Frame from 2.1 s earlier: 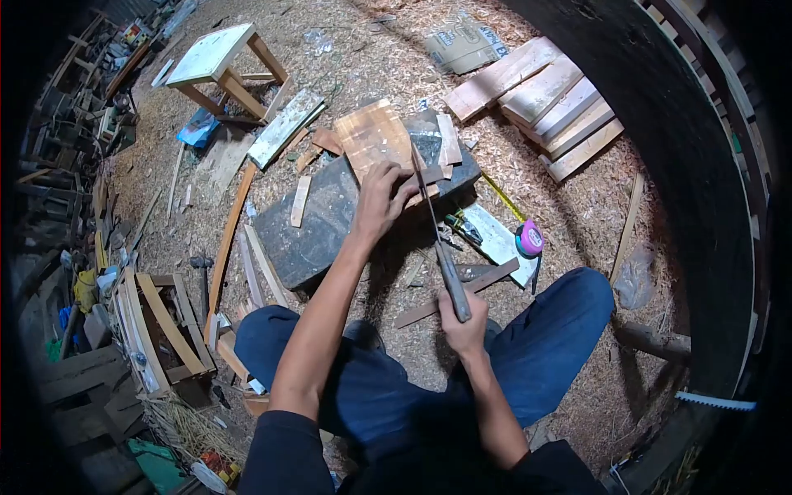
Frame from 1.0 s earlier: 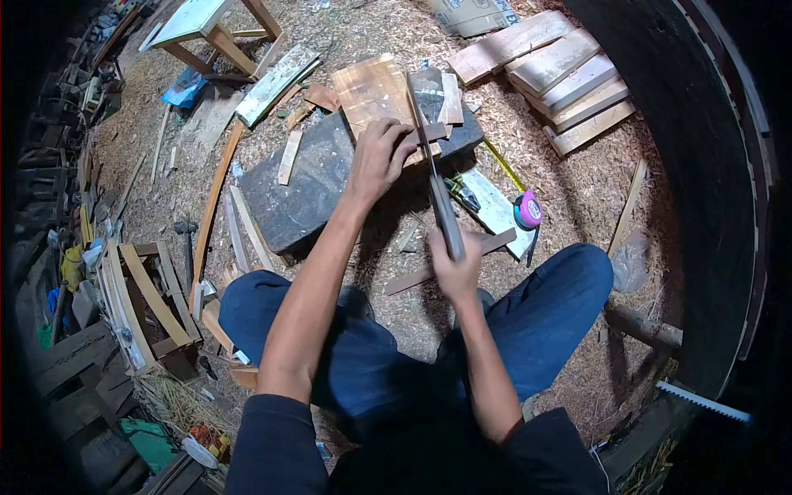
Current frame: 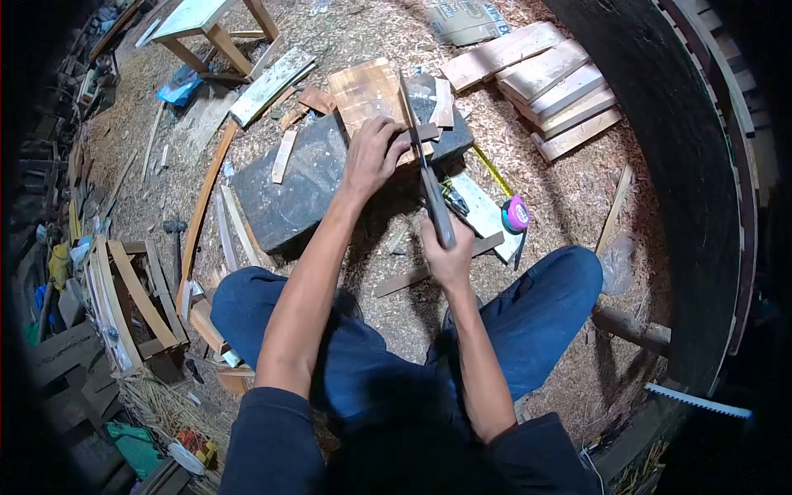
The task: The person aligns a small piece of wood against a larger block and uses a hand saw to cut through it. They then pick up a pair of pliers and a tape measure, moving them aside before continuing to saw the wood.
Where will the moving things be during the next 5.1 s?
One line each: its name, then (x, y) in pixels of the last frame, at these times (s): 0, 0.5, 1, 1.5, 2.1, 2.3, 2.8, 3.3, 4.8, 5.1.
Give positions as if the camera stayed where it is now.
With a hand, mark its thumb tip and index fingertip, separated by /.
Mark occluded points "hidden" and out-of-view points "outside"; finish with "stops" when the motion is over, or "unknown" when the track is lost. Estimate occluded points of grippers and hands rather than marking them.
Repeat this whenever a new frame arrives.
hand saw with grey handle: (423, 166) (428, 193) (421, 155) (434, 194) (436, 198) (424, 155) (439, 208) (436, 191) (427, 191) (425, 194)
right hand: (426, 223)/(429, 235) (431, 256)/(433, 264) (426, 210)/(432, 226) (435, 249)/(440, 259) (438, 251)/(443, 265) (431, 213)/(438, 228) (444, 265)/(451, 279) (436, 253)/(439, 265) (430, 251)/(437, 267) (428, 255)/(434, 271)

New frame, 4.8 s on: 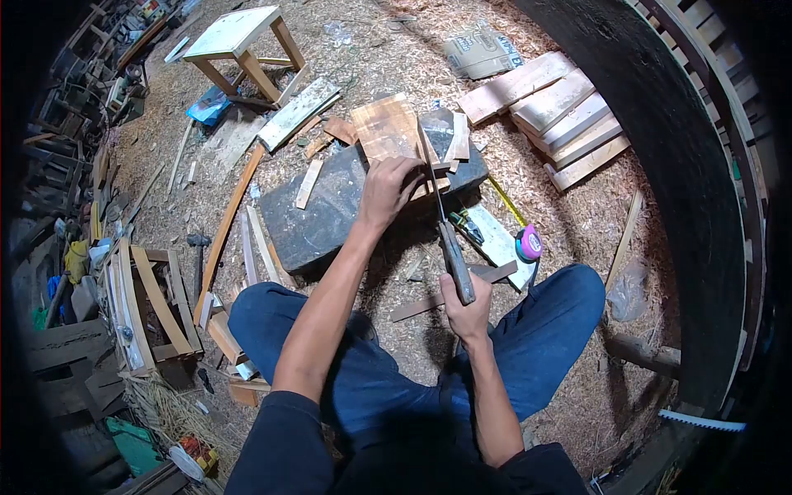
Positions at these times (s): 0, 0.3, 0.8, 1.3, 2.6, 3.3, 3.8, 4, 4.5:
hand saw with grey handle: (442, 219) (439, 222) (443, 224) (436, 204) (443, 204) (436, 208) (436, 209) (435, 211) (440, 218)
left hand: (421, 178)/(420, 164) (417, 184)/(417, 170) (418, 182)/(417, 172) (418, 180)/(416, 168) (415, 162)/(410, 159) (414, 161)/(410, 156) (415, 168)/(411, 160) stops
right hand: (444, 275)/(450, 290) (441, 278)/(446, 294) (442, 278)/(449, 295) (438, 258)/(445, 274) (445, 257)/(450, 276) (440, 262)/(449, 281) (440, 264)/(448, 280) (439, 265)/(447, 281) (447, 273)/(450, 282)

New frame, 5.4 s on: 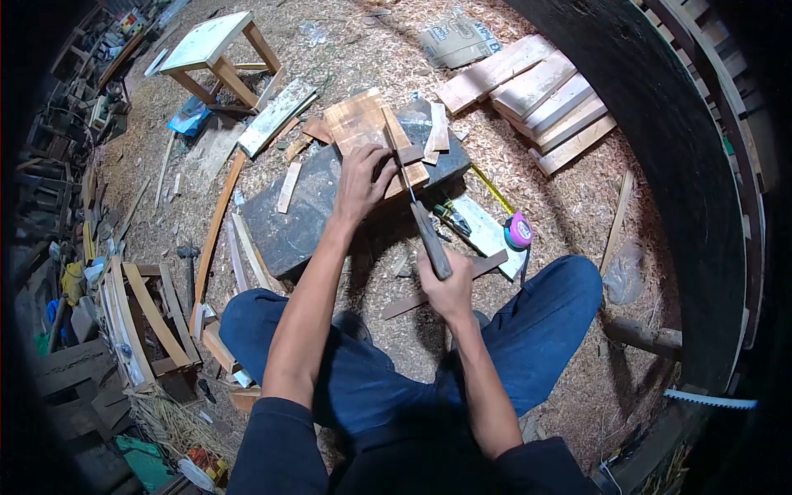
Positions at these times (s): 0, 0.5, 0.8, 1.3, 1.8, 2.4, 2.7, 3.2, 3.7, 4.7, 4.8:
hand saw with grey handle: (413, 200) (413, 204) (410, 201) (411, 200) (419, 211) (413, 197) (409, 191) (408, 183) (418, 224) (420, 190) (427, 212)
small dark wood strip: (400, 157) (398, 157) (399, 157) (399, 156) (399, 157) (398, 157) (397, 157) (396, 156) (394, 160) (412, 171) (413, 171)
left hand: (396, 167)/(388, 152) (394, 167)/(387, 153) (393, 165)/(388, 151) (395, 166)/(389, 152) (393, 167)/(388, 152) (392, 167)/(386, 153) (394, 166)/(387, 152) (391, 165)/(383, 151) (391, 168)/(386, 154) (407, 181)/(402, 164) (406, 181)/(401, 164)
right hand: (424, 253)/(430, 266) (419, 261)/(426, 273) (418, 258)/(424, 271) (421, 261)/(427, 272) (428, 264)/(433, 275) (423, 256)/(428, 265) (418, 249)/(421, 257) (418, 239)/(423, 250) (425, 274)/(432, 290) (423, 243)/(428, 255) (427, 264)/(431, 275)

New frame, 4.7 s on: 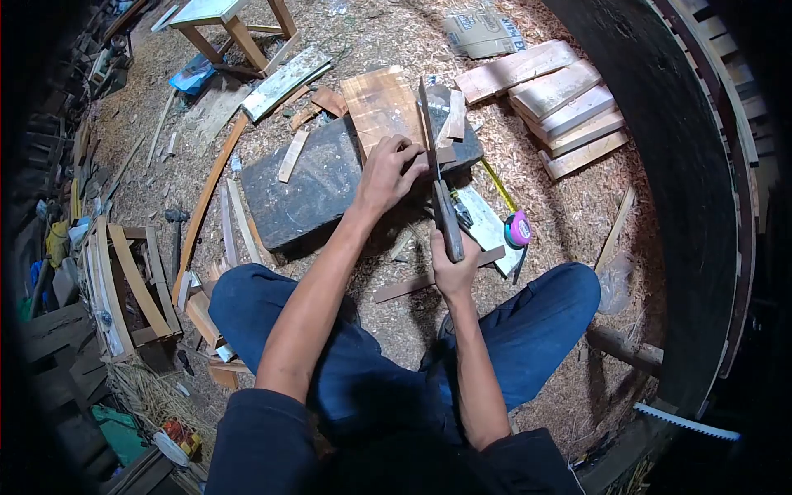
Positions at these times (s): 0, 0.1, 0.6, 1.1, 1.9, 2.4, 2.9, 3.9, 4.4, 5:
hand saw with grey handle: (438, 177) (442, 201) (439, 184) (445, 218) (441, 200) (438, 183) (438, 189) (441, 192) (443, 222) (440, 190)
right hand: (435, 232)/(438, 244) (436, 254)/(439, 266) (441, 241)/(444, 256) (445, 271)/(447, 284) (443, 260)/(444, 271) (438, 244)/(440, 253) (437, 250)/(441, 261) (442, 252)/(444, 266) (440, 267)/(444, 281) (437, 249)/(436, 256)

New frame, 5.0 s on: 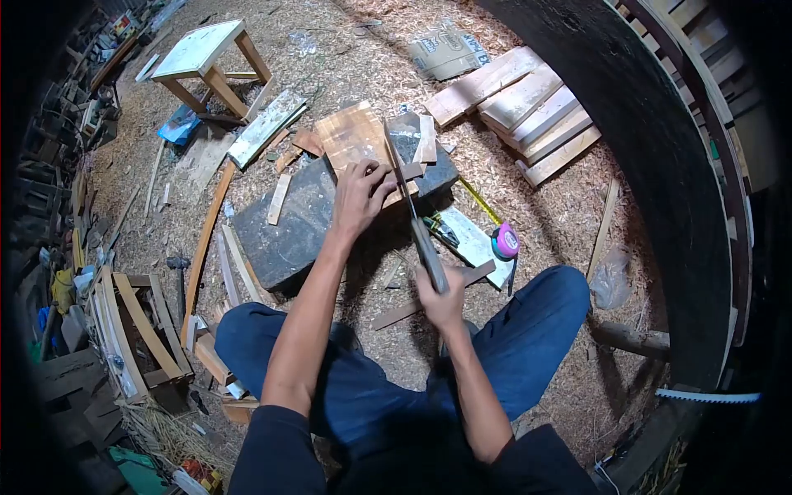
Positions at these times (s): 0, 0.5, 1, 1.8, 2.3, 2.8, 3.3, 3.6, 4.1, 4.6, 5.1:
hand saw with grey handle: (415, 217) (415, 227) (416, 224) (408, 206) (415, 238) (405, 196) (420, 233) (428, 224) (417, 223) (414, 221) (409, 197)
left hand: (393, 187)/(389, 171) (392, 186)/(387, 171) (390, 184)/(386, 169) (390, 183)/(387, 168) (391, 180)/(385, 167) (391, 185)/(387, 172) (382, 176)/(377, 161) (389, 193)/(385, 176) (384, 179)/(386, 169) (372, 157)/(354, 137) (374, 156)/(358, 134)
right hand: (418, 272)/(419, 278) (423, 284)/(427, 298) (421, 279)/(424, 290) (417, 264)/(422, 275) (419, 286)/(423, 297) (415, 248)/(423, 264) (431, 284)/(439, 300) (430, 279)/(439, 297) (420, 276)/(428, 292) (415, 274)/(422, 289) (415, 251)/(423, 269)

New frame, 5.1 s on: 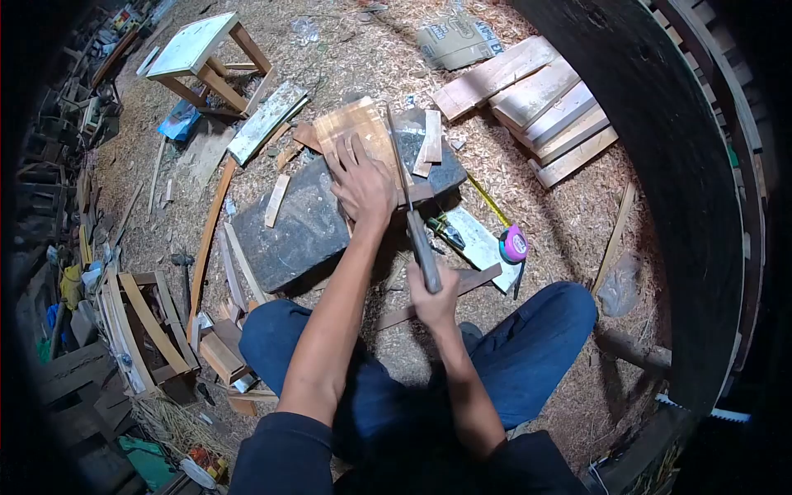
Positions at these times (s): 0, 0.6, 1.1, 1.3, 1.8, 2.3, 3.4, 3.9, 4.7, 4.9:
hand saw with grey handle: (410, 208) (411, 210) (414, 221) (411, 213) (411, 210) (413, 217) (412, 213) (414, 227) (418, 255) (413, 229)
small dark wood strip: (408, 194) (404, 185) (411, 202) (407, 191) (398, 190) (402, 197) (386, 199) (399, 195) (402, 195) (399, 189)
left hand: (374, 161)/(356, 136) (373, 159)/(354, 134) (378, 165)/(355, 138) (374, 158)/(352, 132) (394, 193)/(389, 178) (395, 211)/(389, 192) (393, 206)/(384, 186) (394, 207)/(386, 189) (395, 205)/(390, 186) (393, 199)/(388, 182)
right hand: (415, 266)/(422, 285) (412, 277)/(415, 284) (414, 282)/(426, 300) (407, 270)/(418, 291) (416, 267)/(426, 285) (412, 276)/(419, 292) (411, 270)/(417, 285) (414, 281)/(423, 298) (419, 305)/(429, 323) (415, 285)/(423, 302)

